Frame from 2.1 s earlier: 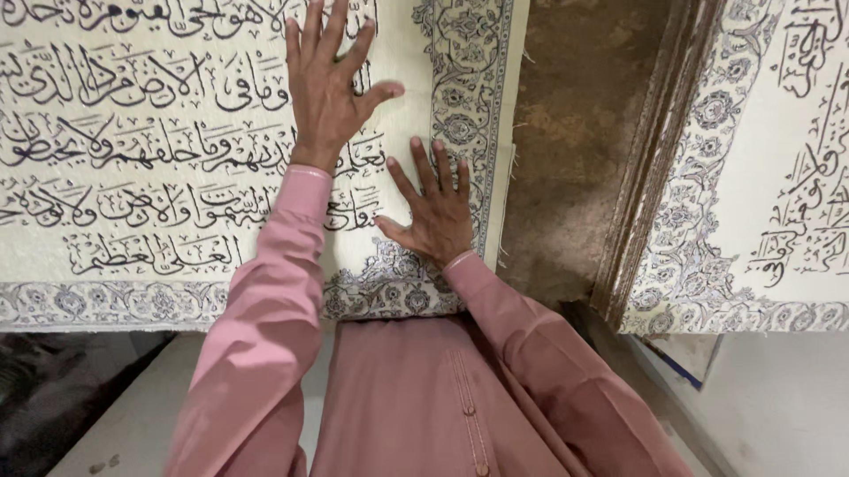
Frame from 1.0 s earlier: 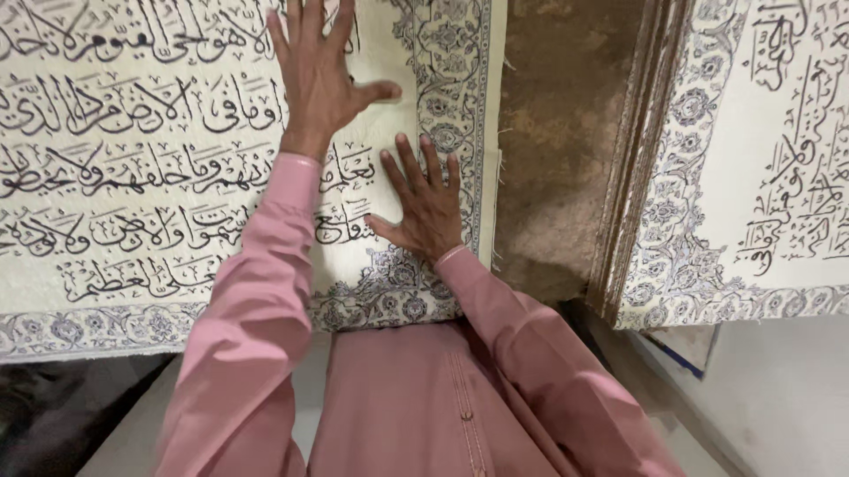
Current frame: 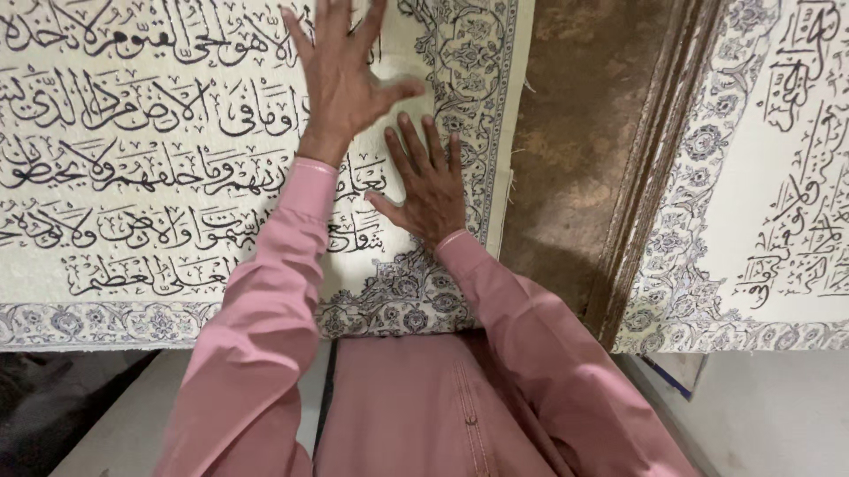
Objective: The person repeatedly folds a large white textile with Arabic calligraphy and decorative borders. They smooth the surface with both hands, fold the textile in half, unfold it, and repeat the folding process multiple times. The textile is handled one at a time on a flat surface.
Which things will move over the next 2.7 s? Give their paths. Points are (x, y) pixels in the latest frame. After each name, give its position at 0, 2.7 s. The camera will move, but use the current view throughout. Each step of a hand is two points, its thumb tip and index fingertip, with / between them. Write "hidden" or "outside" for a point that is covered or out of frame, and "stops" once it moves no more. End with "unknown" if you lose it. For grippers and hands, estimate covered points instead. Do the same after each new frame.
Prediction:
left hand: (430, 86)/outside (405, 9)/outside
right hand: (367, 194)/(391, 131) (356, 134)/(389, 58)

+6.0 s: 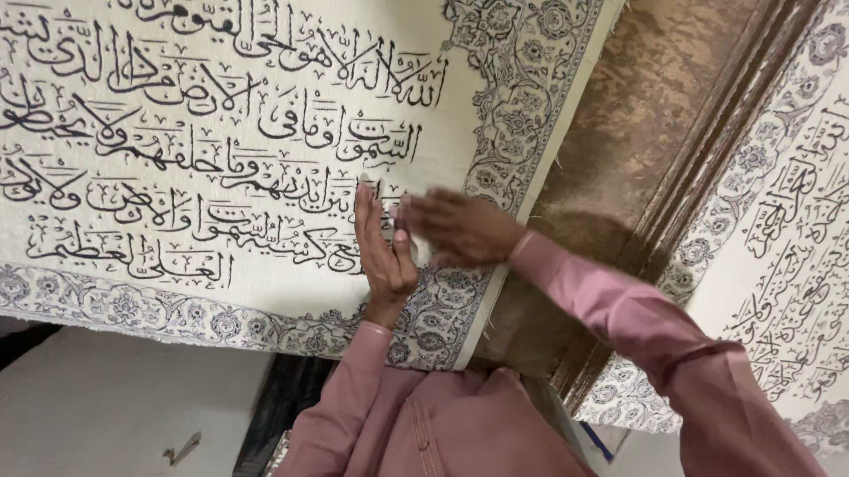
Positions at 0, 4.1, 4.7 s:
white calligraphy textile with floral border: (272, 159) (360, 189) (370, 186)
left hand: (394, 231)/(376, 195) (397, 332)/(381, 320) (397, 329)/(382, 319)
right hand: (431, 239)/(401, 194) outside (424, 375)/(388, 332)

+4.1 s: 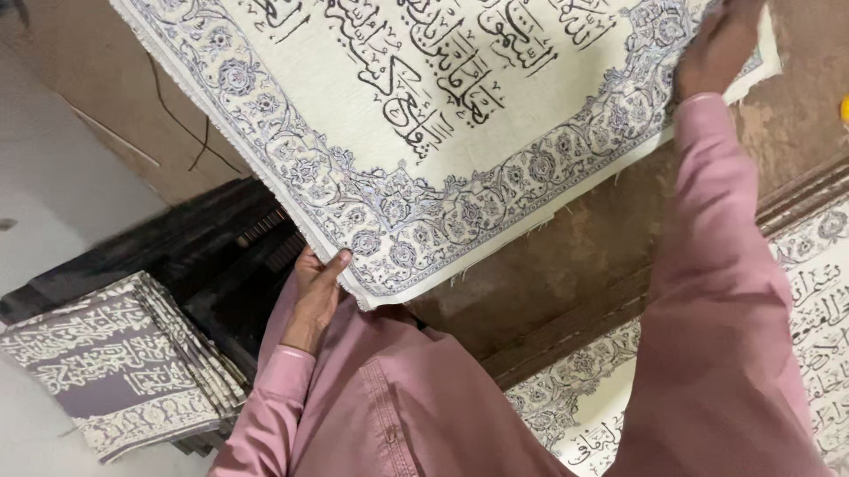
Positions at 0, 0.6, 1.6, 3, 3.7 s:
white calligraphy textile with floral border: (431, 99) (440, 106) (412, 117) (427, 112) (456, 84)
left hand: (351, 253)/(342, 233) (350, 251)/(342, 234) (347, 256)/(325, 232) (355, 258)/(344, 233) (320, 203)/(311, 181)
right hand: (717, 1)/outside (354, 302)/(350, 242) (480, 180)/(498, 111) unknown

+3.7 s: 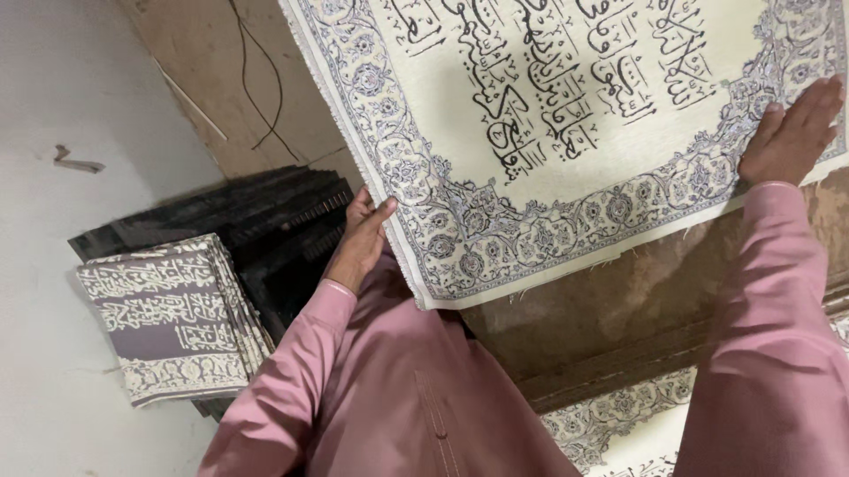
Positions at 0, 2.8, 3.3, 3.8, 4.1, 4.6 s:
white calligraphy textile with floral border: (544, 119) (545, 102) (542, 104) (548, 95) (560, 92) (565, 91)
left hand: (394, 203)/(388, 182) (387, 194)/(374, 182) (387, 194)/(368, 180) (393, 196)/(377, 177) (396, 197)/(380, 178) (395, 188)/(368, 172)

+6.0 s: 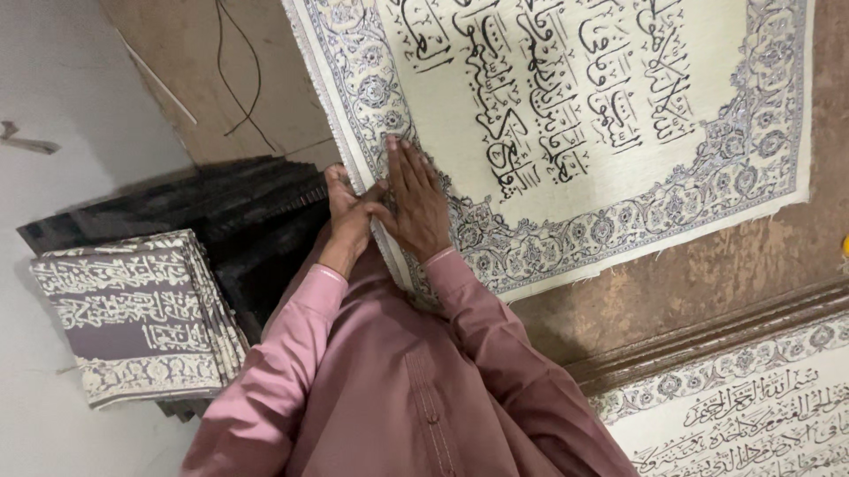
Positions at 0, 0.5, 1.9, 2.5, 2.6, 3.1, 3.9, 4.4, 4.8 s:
white calligraphy textile with floral border: (557, 119) (553, 125) (464, 51) (464, 50) (459, 51) (459, 50) (451, 34) stops
left hand: (381, 184)/(354, 171) (359, 170)/(329, 131) (493, 185)/(523, 150) (487, 175)/(513, 139) (478, 174)/(508, 136) (504, 149)/(519, 127) (433, 163)/(480, 114) (441, 170)/(487, 119) (437, 174)/(476, 130)
right hand: (359, 207)/(392, 145) (373, 179)/(398, 139) (343, 201)/(383, 166) (343, 204)/(382, 168) (344, 203)/(384, 168) (343, 205)/(377, 169) (434, 163)/(483, 167) (440, 169)/(485, 170) (441, 166)/(482, 176)

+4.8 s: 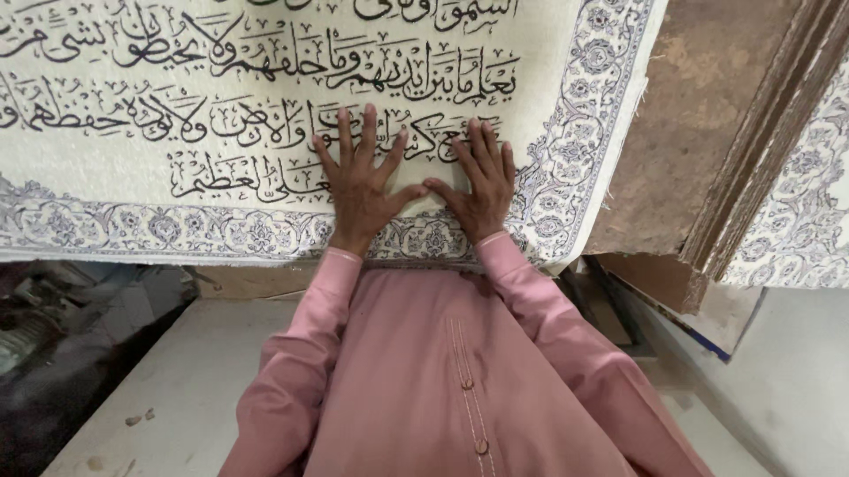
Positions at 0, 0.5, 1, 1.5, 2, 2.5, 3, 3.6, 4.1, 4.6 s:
white calligraphy textile with floral border: (312, 122) (308, 123) (322, 130) (321, 128) (320, 121) (325, 129) (324, 124) (313, 113) (307, 108) (301, 101)
left hand: (431, 189)/(407, 127) (433, 188)/(408, 123) (427, 237)/(424, 183) (430, 250)/(431, 182) (436, 272)/(461, 223) (444, 267)/(474, 208) (498, 223)/(518, 151) (450, 218)/(473, 153) (433, 192)/(451, 144) (471, 109)/outside
right hand: (427, 176)/(455, 138) (428, 177)/(460, 132) (435, 249)/(445, 217) (438, 246)/(446, 213) (445, 265)/(440, 247) (415, 270)/(409, 252) (409, 269)/(406, 251) (411, 230)/(422, 188) (411, 229)/(418, 186) (406, 204)/(426, 153)

